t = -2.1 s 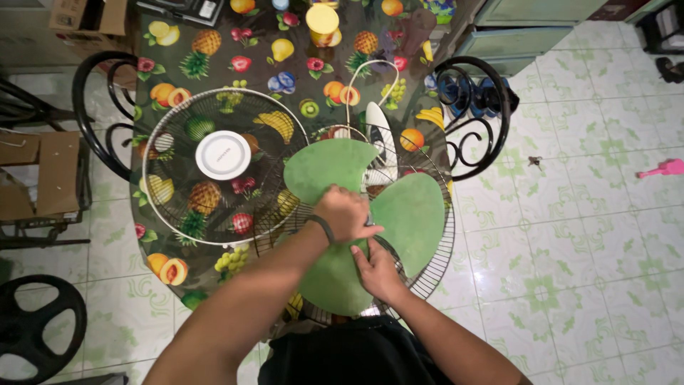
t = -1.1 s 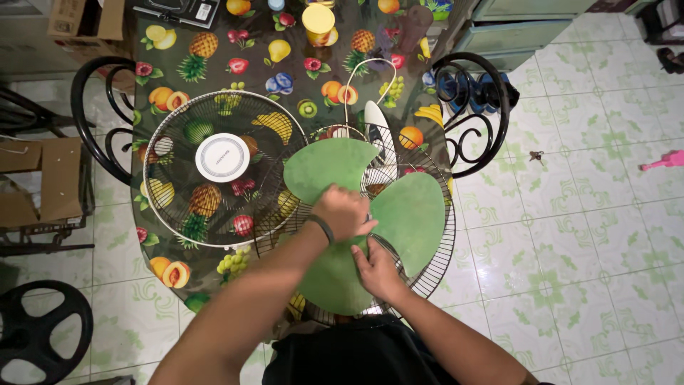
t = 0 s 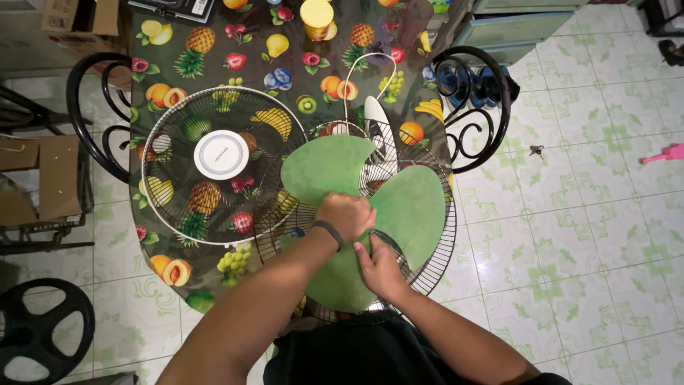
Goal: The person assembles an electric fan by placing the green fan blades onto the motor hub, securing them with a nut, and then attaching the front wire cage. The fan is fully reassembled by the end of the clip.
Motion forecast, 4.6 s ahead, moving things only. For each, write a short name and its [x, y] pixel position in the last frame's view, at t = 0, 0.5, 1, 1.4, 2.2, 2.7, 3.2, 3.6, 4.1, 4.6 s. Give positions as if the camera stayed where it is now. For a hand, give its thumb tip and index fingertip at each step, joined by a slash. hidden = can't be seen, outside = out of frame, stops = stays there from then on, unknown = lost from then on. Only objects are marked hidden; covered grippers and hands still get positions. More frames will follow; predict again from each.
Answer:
left hand: [373, 213]/[357, 212] [373, 210]/[358, 211] [365, 226]/[342, 217] [358, 226]/[346, 206] [373, 219]/[355, 213] [374, 211]/[358, 215] [376, 210]/[359, 215] [326, 210]/[305, 215] [215, 232]/[208, 231] [212, 247]/[207, 247]
right hand: [356, 245]/[367, 251] [356, 243]/[366, 249] [367, 246]/[380, 252] [420, 196]/[432, 174] [415, 197]/[426, 198] [417, 203]/[428, 208] [418, 207]/[429, 210] [415, 207]/[420, 203] [380, 216]/[385, 199] [326, 246]/[325, 220]

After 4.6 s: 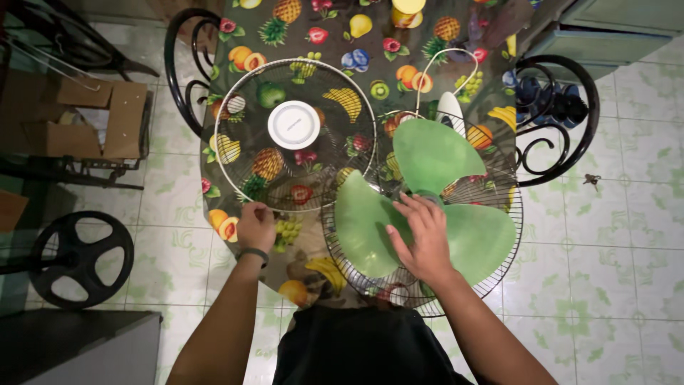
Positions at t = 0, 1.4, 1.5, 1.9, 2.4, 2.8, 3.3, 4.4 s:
front wire cage with white rim and center cap: [293, 125] [293, 125] [293, 125] [305, 126] [300, 134] [298, 167] [290, 189] [207, 196]
left hand: [268, 208]/[262, 207] [237, 200]/[238, 197] [238, 198]/[239, 196] [251, 192]/[251, 191] [254, 197]/[251, 202] [234, 214]/[227, 219] [238, 182]/[208, 183] [140, 194]/[125, 210]
right hand: [391, 228]/[397, 203] [285, 225]/[293, 217] [297, 221]/[308, 213] [323, 210]/[341, 211] [321, 220]/[341, 220] [322, 256]/[345, 254] [314, 261]/[351, 264] [273, 233]/[306, 221]

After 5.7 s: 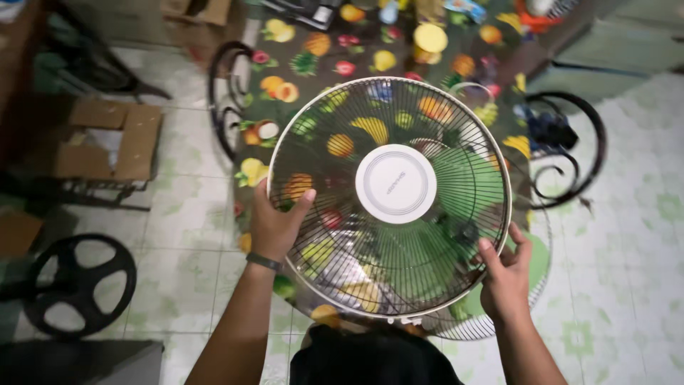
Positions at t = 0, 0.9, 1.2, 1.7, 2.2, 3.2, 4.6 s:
front wire cage with white rim and center cap: [395, 184] [493, 226] [487, 227] [485, 226] [482, 225] [483, 230] [481, 238]
left hand: [311, 194]/[285, 179] [420, 224]/[386, 198] [418, 226]/[384, 204] [420, 225]/[383, 209] [418, 228]/[385, 213] [419, 225]/[389, 202] [417, 237]/[386, 214]
right hand: [483, 246]/[508, 228] [577, 278]/[581, 275] [569, 270]/[575, 265] [565, 267]/[569, 262] [563, 265]/[570, 260] [558, 278]/[568, 271] [559, 286]/[570, 277]

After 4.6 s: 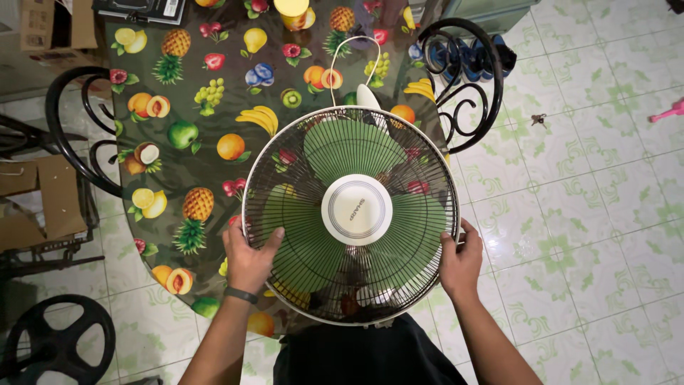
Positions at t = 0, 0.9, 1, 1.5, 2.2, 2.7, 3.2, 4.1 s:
left hand: [282, 232]/[250, 216] [247, 223]/[251, 223] [244, 228]/[249, 230] [245, 227]/[253, 227] [248, 232]/[241, 224] [334, 250]/[317, 208] [330, 252]/[314, 212] [325, 256]/[299, 223]
right hand: [446, 234]/[459, 221] [461, 222]/[452, 226] [460, 220]/[451, 225] [460, 219]/[449, 220] [462, 229]/[449, 227] [458, 232]/[450, 235] [458, 235]/[450, 235] [383, 251]/[382, 214]

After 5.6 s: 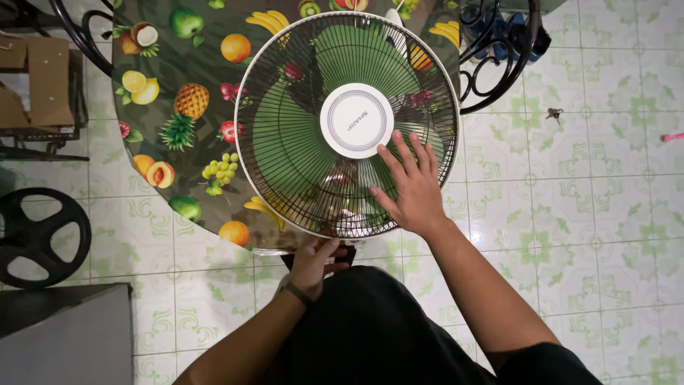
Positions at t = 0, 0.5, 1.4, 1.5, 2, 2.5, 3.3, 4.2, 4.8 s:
left hand: [334, 240]/[337, 238] [336, 239]/[336, 234] [348, 245]/[358, 235] [350, 245]/[359, 236] [355, 249]/[353, 240] [333, 247]/[311, 237] [332, 243]/[325, 177] [336, 233]/[312, 172] [289, 169]/[293, 138]

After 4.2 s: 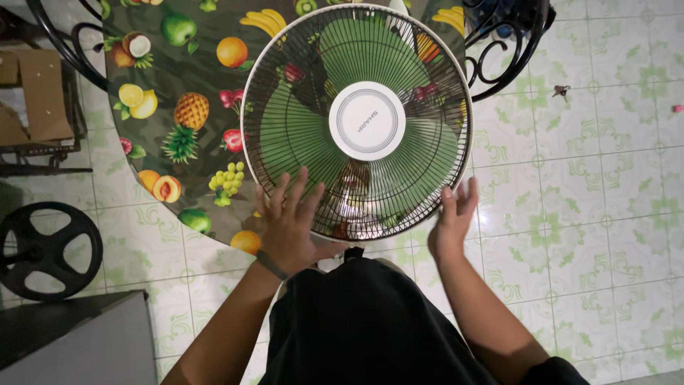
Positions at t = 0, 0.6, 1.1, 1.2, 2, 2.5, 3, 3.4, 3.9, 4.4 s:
left hand: [349, 244]/[321, 183] [299, 189]/[299, 154] [271, 169]/[291, 144] [272, 164]/[293, 144] [283, 161]/[296, 147] [289, 163]/[301, 151] [290, 162]/[300, 149] stops
right hand: [446, 190]/[471, 179] [444, 164]/[455, 130] [443, 159]/[449, 130] [439, 158]/[444, 128] [433, 162]/[436, 133] [418, 167]/[420, 139] [419, 166]/[420, 139] [423, 164]/[426, 137] [427, 162]/[430, 134] [428, 161]/[432, 133]

